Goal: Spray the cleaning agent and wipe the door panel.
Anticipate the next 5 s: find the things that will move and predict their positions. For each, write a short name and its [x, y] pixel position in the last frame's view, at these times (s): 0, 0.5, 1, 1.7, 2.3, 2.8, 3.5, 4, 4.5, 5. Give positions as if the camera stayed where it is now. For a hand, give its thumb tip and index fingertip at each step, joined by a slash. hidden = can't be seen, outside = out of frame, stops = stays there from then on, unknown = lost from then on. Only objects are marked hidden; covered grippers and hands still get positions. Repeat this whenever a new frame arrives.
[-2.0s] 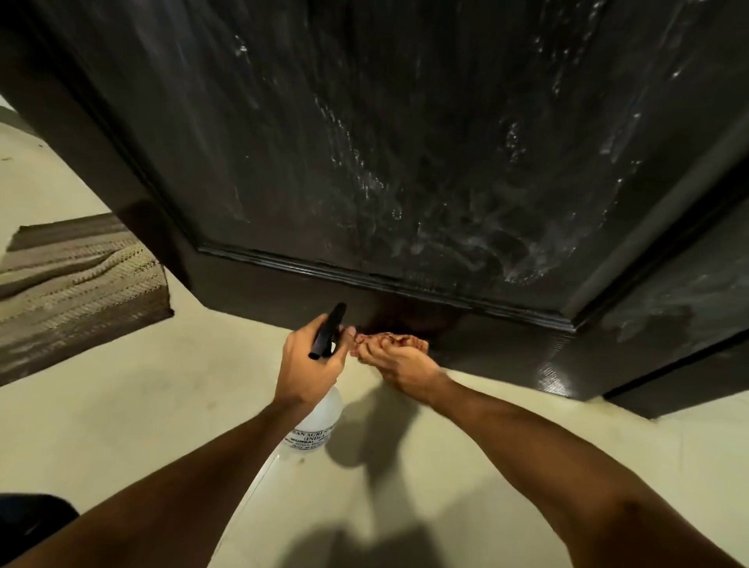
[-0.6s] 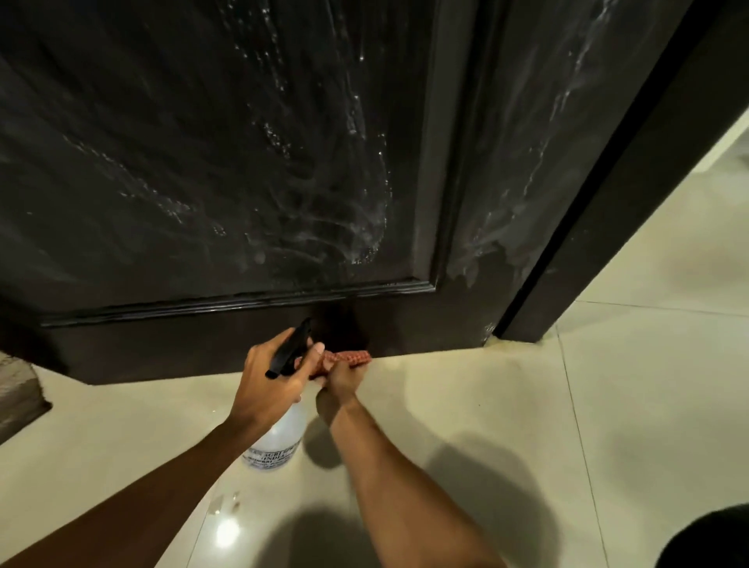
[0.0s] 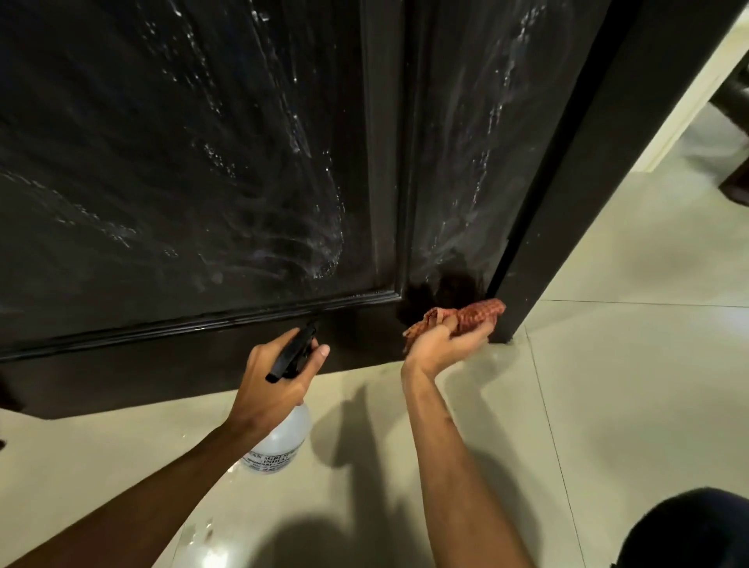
white spray bottle with black trigger: [281, 419] [294, 412] [320, 392] [359, 366] [366, 340] [367, 300] [353, 266] [377, 239] [402, 178] outside
red checkered cloth: [360, 331] [407, 285] [484, 277] [462, 238] [432, 214] [532, 90] outside outside outside hidden
left hand: [325, 346]/[315, 354] [334, 330]/[324, 342] [361, 311]/[351, 322] [409, 278]/[396, 289] [417, 242]/[403, 255] [418, 192]/[410, 209] [386, 130]/[377, 156] [422, 60]/[409, 111] outside/[438, 37] outside

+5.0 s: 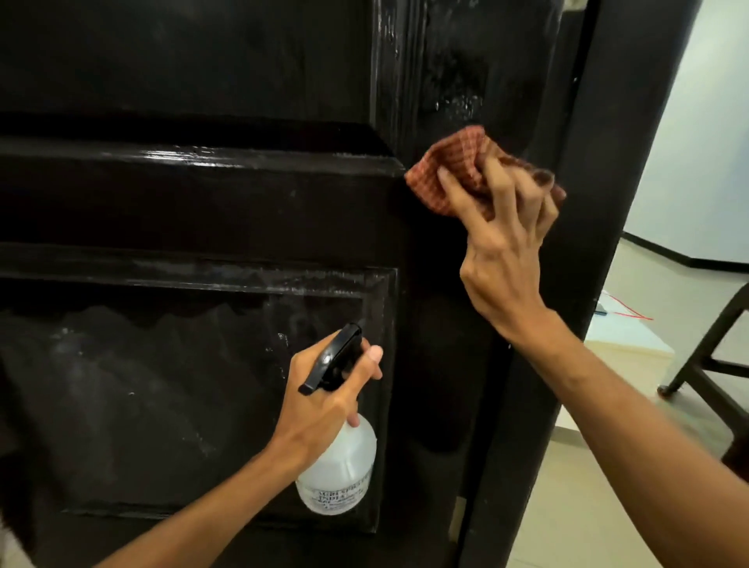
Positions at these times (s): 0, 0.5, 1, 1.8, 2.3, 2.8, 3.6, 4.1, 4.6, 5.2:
white spray bottle with black trigger: [339, 439] [243, 408] outside outside outside outside outside outside outside outside
red checkered cloth: [477, 173] [373, 213] [142, 211] outside outside [49, 464] [83, 394] [33, 271] [109, 442] [128, 454]
left hand: [376, 349]/[373, 362] [276, 305]/[279, 322] [19, 312]/[29, 329] outside outside outside outside outside [0, 461]/[1, 475] [23, 472]/[20, 484]
right hand: [478, 221]/[454, 168] [372, 260]/[358, 191] [155, 265]/[112, 201] outside outside [52, 493]/[16, 479] [98, 426]/[68, 404] [60, 315]/[14, 279] [114, 481]/[83, 455] [143, 480]/[118, 461]

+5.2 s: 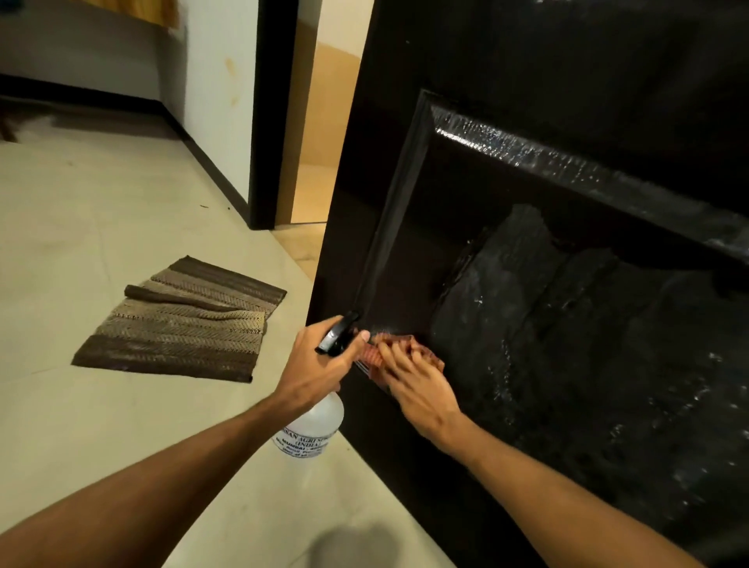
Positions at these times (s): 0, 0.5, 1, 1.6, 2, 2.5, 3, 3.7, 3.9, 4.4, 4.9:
white spray bottle with black trigger: [316, 404] [367, 376] [403, 398] [408, 466] [377, 482] [472, 471] [536, 491] [609, 530] outside outside outside
red checkered cloth: [398, 356] [467, 310] [528, 281] [457, 407] [433, 401] [599, 344] [623, 374] outside [707, 473] [609, 536] [528, 454]
left hand: [367, 333]/[361, 342] [418, 292]/[409, 301] [463, 313]/[450, 323] [449, 380]/[445, 389] [423, 392]/[417, 395] [526, 374]/[518, 385] [600, 386]/[589, 402] [684, 433]/[667, 445] [665, 480]/[645, 497] [587, 528]/[570, 536] [504, 479]/[491, 490]
right hand: [404, 387]/[387, 356] [471, 361]/[452, 322] [527, 341]/[501, 289] [462, 446]/[445, 403] [432, 430]/[416, 391] [612, 410]/[573, 348] [652, 442]/[598, 377] outside [727, 556]/[685, 471] outside/[599, 544] [548, 508]/[511, 454]

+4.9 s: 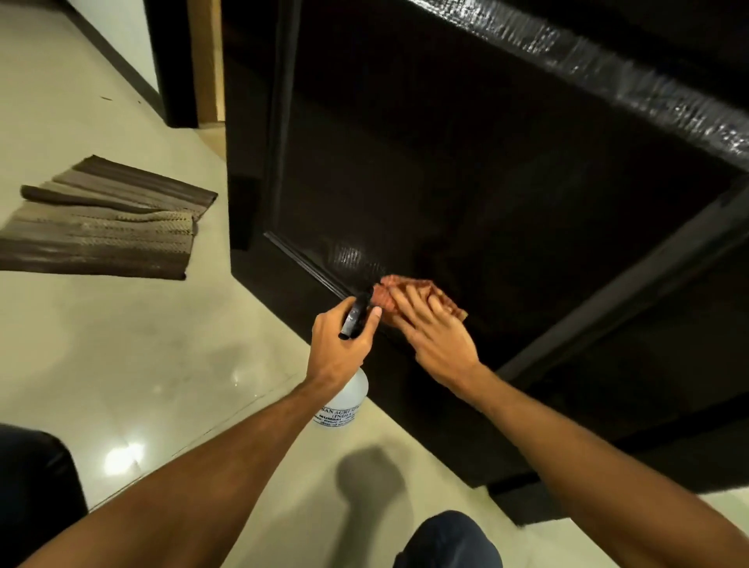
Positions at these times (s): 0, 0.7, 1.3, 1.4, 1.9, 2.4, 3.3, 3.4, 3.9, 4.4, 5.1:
white spray bottle with black trigger: [344, 377] [316, 396] [355, 412] [350, 408] [268, 361] [255, 343] [401, 163] [420, 171] [474, 217] [512, 231] [529, 313]
red checkered cloth: [414, 300] [445, 366] [468, 359] [450, 363] [304, 249] [324, 234] [542, 52] [575, 69] [696, 132] [694, 121] [684, 240]
left hand: [380, 310]/[372, 321] [352, 328]/[342, 343] [396, 343]/[387, 357] [388, 342]/[379, 356] [285, 288]/[280, 299] [276, 264]/[275, 278] [478, 37]/[466, 61] [503, 52]/[489, 84] [592, 118]/[563, 145] [638, 134]/[606, 157] [655, 245]/[625, 257]
right hand: [425, 337]/[401, 302] [461, 390]/[428, 364] [480, 389]/[451, 357] [463, 393]/[434, 360] [308, 276]/[290, 248] [331, 263]/[308, 235] [546, 134]/[544, 62] [577, 149]/[577, 80] [680, 203]/[695, 135] [679, 189]/[691, 117] [677, 298]/[708, 234]

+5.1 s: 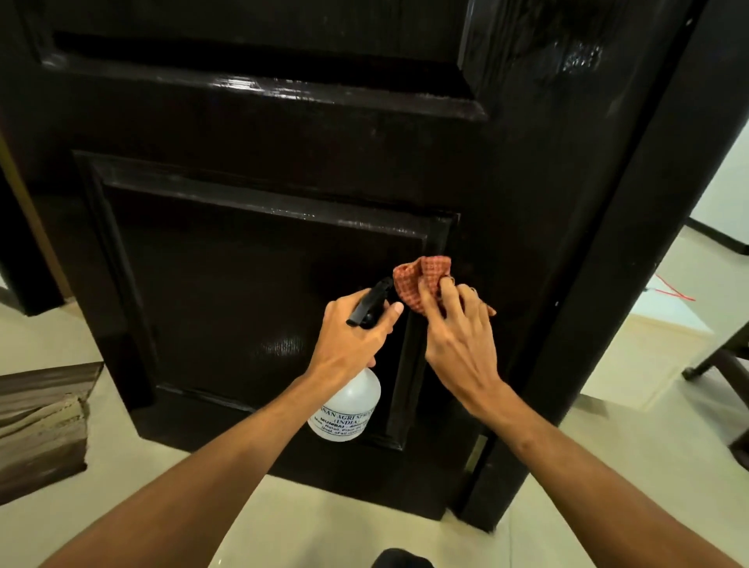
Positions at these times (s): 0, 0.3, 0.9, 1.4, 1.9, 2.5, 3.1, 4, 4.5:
white spray bottle with black trigger: [350, 379] [360, 426] [350, 482] [335, 526] [327, 538] [314, 538] [240, 521] [115, 487] [109, 439]
red checkered cloth: [431, 286] [434, 273] [417, 362] [408, 399] [396, 455] [380, 456] [295, 429] [153, 392] [136, 293]
left hand: [400, 304]/[391, 317] [411, 355]/[404, 370] [394, 419]/[384, 426] [382, 465]/[373, 473] [372, 478]/[365, 481] [353, 471]/[347, 477] [266, 448]/[260, 454] [140, 422]/[134, 429] [125, 366]/[123, 369]
right hand: [448, 320]/[437, 279] [448, 309]/[438, 265] [428, 388]/[416, 353] [420, 430]/[408, 395] [409, 488]/[395, 456] [402, 495]/[387, 461] [310, 452]/[301, 426] [171, 408]/[166, 393] [144, 313]/[134, 290]

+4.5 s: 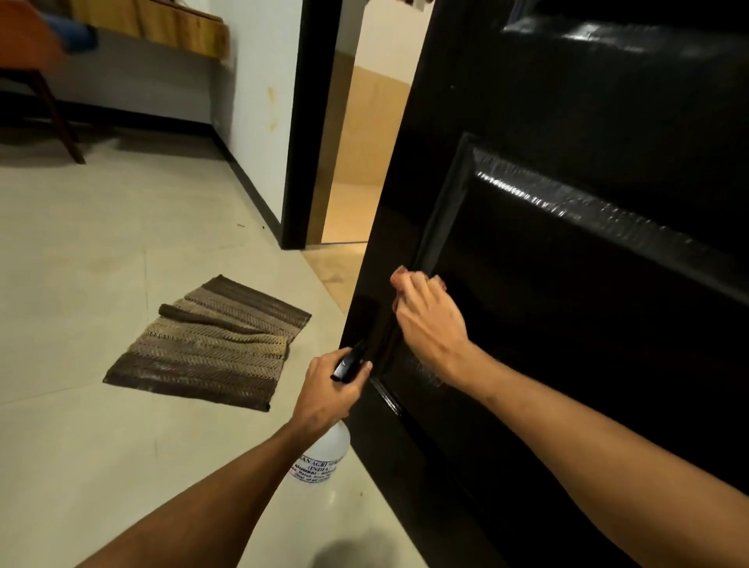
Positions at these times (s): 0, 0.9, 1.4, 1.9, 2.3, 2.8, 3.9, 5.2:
white spray bottle with black trigger: [326, 429] [375, 326] [392, 305] [469, 343] [656, 426] outside outside [336, 429]
red checkered cloth: [411, 285] [455, 167] [546, 178] [726, 248] outside outside outside [386, 348]
left hand: [373, 361]/[360, 354] [426, 246]/[419, 251] [449, 222]/[442, 229] [558, 251]/[547, 256] outside outside outside [372, 380]/[368, 383]
right hand: [410, 310]/[409, 279] [458, 193]/[456, 168] [562, 242]/[567, 214] outside/[743, 287] outside unknown

